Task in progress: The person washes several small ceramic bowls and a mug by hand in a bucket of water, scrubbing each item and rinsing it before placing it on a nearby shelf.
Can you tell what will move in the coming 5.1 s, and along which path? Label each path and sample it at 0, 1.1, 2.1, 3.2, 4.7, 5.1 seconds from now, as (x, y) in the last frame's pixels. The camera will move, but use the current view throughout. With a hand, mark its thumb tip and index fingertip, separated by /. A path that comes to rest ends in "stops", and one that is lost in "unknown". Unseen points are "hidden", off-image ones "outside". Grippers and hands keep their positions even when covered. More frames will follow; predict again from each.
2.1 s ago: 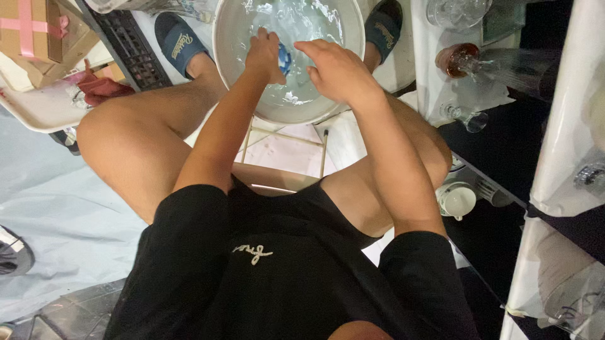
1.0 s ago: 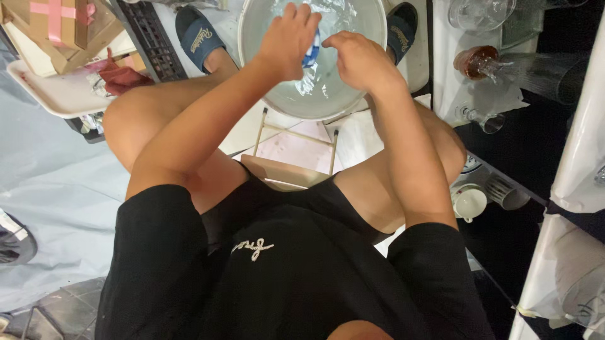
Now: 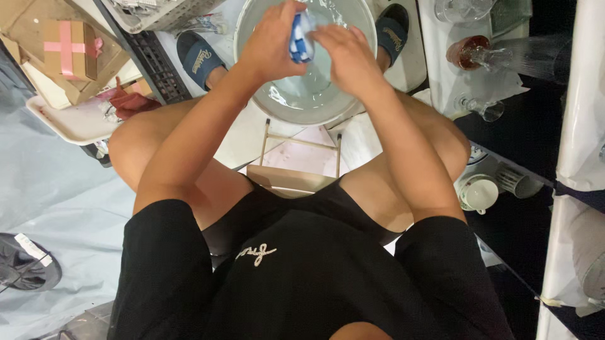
blue and white checkered ceramic cup: (301, 39) (461, 216) outside outside stops
shallow cream ceramic bowl with brown foot: hidden outside outside outside (328, 14) (330, 36)
left hand: (305, 60)/(303, 8) (396, 193)/(423, 140) (543, 235)/(568, 222) (555, 213)/(553, 210) (310, 47)/(301, 30) (289, 50)/(295, 37)
right hand: (338, 56)/(314, 34) (411, 228)/(475, 171) outside outside (340, 16)/(347, 11) (339, 34)/(341, 29)

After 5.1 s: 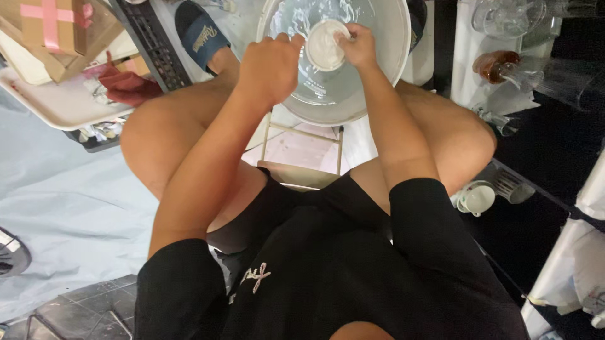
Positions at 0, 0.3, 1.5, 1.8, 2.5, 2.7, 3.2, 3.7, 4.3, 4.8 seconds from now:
shallow cream ceramic bowl with brown foot: (328, 45) (322, 50) (325, 68) (337, 66) (337, 63) (331, 63) (329, 74) (308, 50) (305, 50) (310, 89)
left hand: (286, 63)/(292, 50) (290, 64)/(289, 54) (294, 40)/(297, 43) (295, 39)/(300, 42) (291, 34)/(297, 40) (288, 32)/(294, 36) (316, 78)/(316, 56) (303, 55)/(310, 43) (293, 47)/(289, 31) (311, 69)/(308, 60)
right hand: (335, 34)/(337, 29) (329, 33)/(331, 26) (318, 89)/(331, 31) (297, 115)/(310, 41) (305, 112)/(304, 67) (313, 109)/(308, 74) (347, 87)/(344, 57) (349, 81)/(346, 48) (349, 77)/(346, 43) (330, 78)/(326, 54)

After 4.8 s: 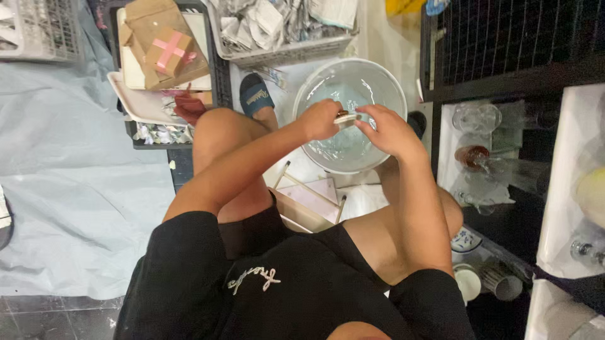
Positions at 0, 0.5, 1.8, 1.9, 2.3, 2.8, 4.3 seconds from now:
shallow cream ceramic bowl with brown foot: (346, 118) (341, 121) (333, 116) (335, 118) (347, 117) (350, 116) (349, 97)
left hand: (340, 123)/(339, 117) (337, 127)/(337, 120) (324, 111)/(322, 103) (325, 112)/(324, 103) (339, 110)/(339, 106) (340, 108)/(338, 104) (336, 92)/(336, 86)
right hand: (357, 123)/(358, 109) (356, 125)/(356, 109) (359, 122)/(361, 105) (360, 123)/(362, 105) (360, 123)/(360, 113) (346, 126)/(344, 103) (334, 138)/(347, 101)

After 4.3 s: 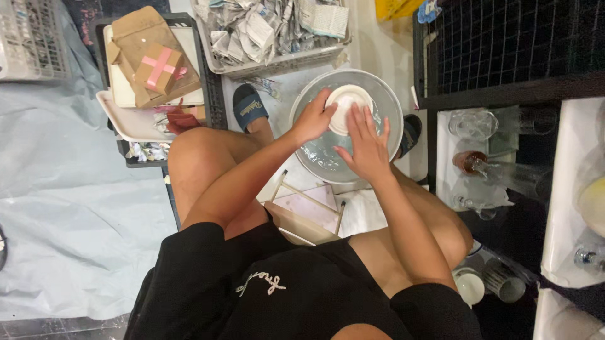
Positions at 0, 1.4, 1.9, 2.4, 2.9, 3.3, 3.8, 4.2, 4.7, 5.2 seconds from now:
shallow cream ceramic bowl with brown foot: (349, 110) (348, 118) (348, 132) (345, 137) (348, 140) (346, 140) (344, 135) (350, 129) (359, 128) (362, 132)
left hand: (336, 105)/(336, 98) (327, 139)/(329, 113) (328, 141)/(334, 114) (322, 131)/(325, 124) (337, 140)/(336, 135) (334, 137)/(337, 132) (340, 127)/(338, 124) (339, 134)/(342, 116) (336, 146)/(340, 118) (333, 156)/(338, 136)
right hand: (336, 150)/(347, 114) (355, 123)/(354, 111) (359, 131)/(365, 127) (359, 135)/(361, 129) (363, 139)/(363, 133) (357, 145)/(360, 135) (355, 130)/(359, 132) (358, 130)/(359, 125) (362, 135)/(367, 120) (369, 135)/(377, 127)

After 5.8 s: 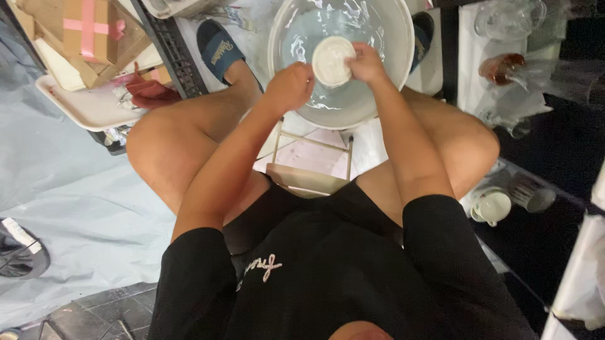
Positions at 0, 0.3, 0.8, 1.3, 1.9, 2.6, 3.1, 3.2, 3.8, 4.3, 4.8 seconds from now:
shallow cream ceramic bowl with brown foot: (334, 61) (329, 53) (327, 62) (328, 59) (330, 59) (339, 41) (329, 60) (327, 62) (324, 56) stops
left hand: (312, 81)/(311, 75) (308, 62)/(302, 35) (313, 53)/(304, 49) (313, 53)/(307, 41) (326, 76)/(311, 42) (306, 90)/(304, 66) (309, 91)/(308, 76) (308, 89)/(307, 76) (313, 65)/(303, 39) (299, 51)/(306, 44) (300, 49)/(308, 41)
right hand: (345, 59)/(347, 47) (343, 52)/(343, 38) (340, 53)/(347, 50) (336, 45)/(339, 40) (329, 57)/(337, 43) (350, 43)/(352, 30) (342, 53)/(343, 46) (338, 58)/(339, 51) (337, 50)/(336, 36) (347, 46)/(337, 41) (349, 44)/(340, 37)

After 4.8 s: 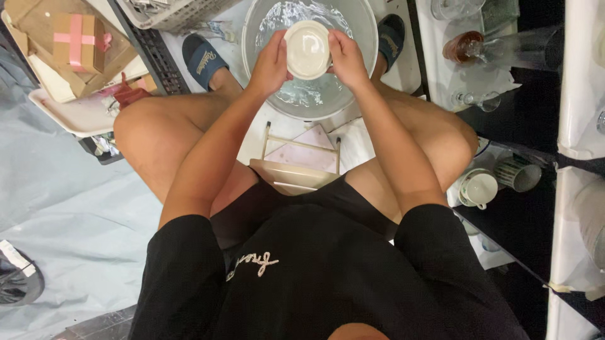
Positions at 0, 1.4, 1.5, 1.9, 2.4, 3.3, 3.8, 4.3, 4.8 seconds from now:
shallow cream ceramic bowl with brown foot: (307, 50) (314, 55) (316, 66) (303, 58) (301, 45) (322, 65) (301, 55) (303, 45) (296, 46)
left hand: (284, 39)/(292, 33) (287, 57)/(299, 23) (289, 57)/(304, 27) (285, 46)/(299, 26) (277, 18)/(283, 5) (300, 86)/(302, 79) (288, 51)/(279, 24) (291, 37)/(291, 37) (284, 39)/(280, 36)
right hand: (331, 35)/(322, 30) (322, 57)/(327, 49) (320, 59)/(322, 52) (309, 54)/(306, 50) (307, 37)/(304, 29) (331, 57)/(333, 48) (315, 51)/(314, 43) (325, 39)/(321, 32) (320, 40)/(316, 29)

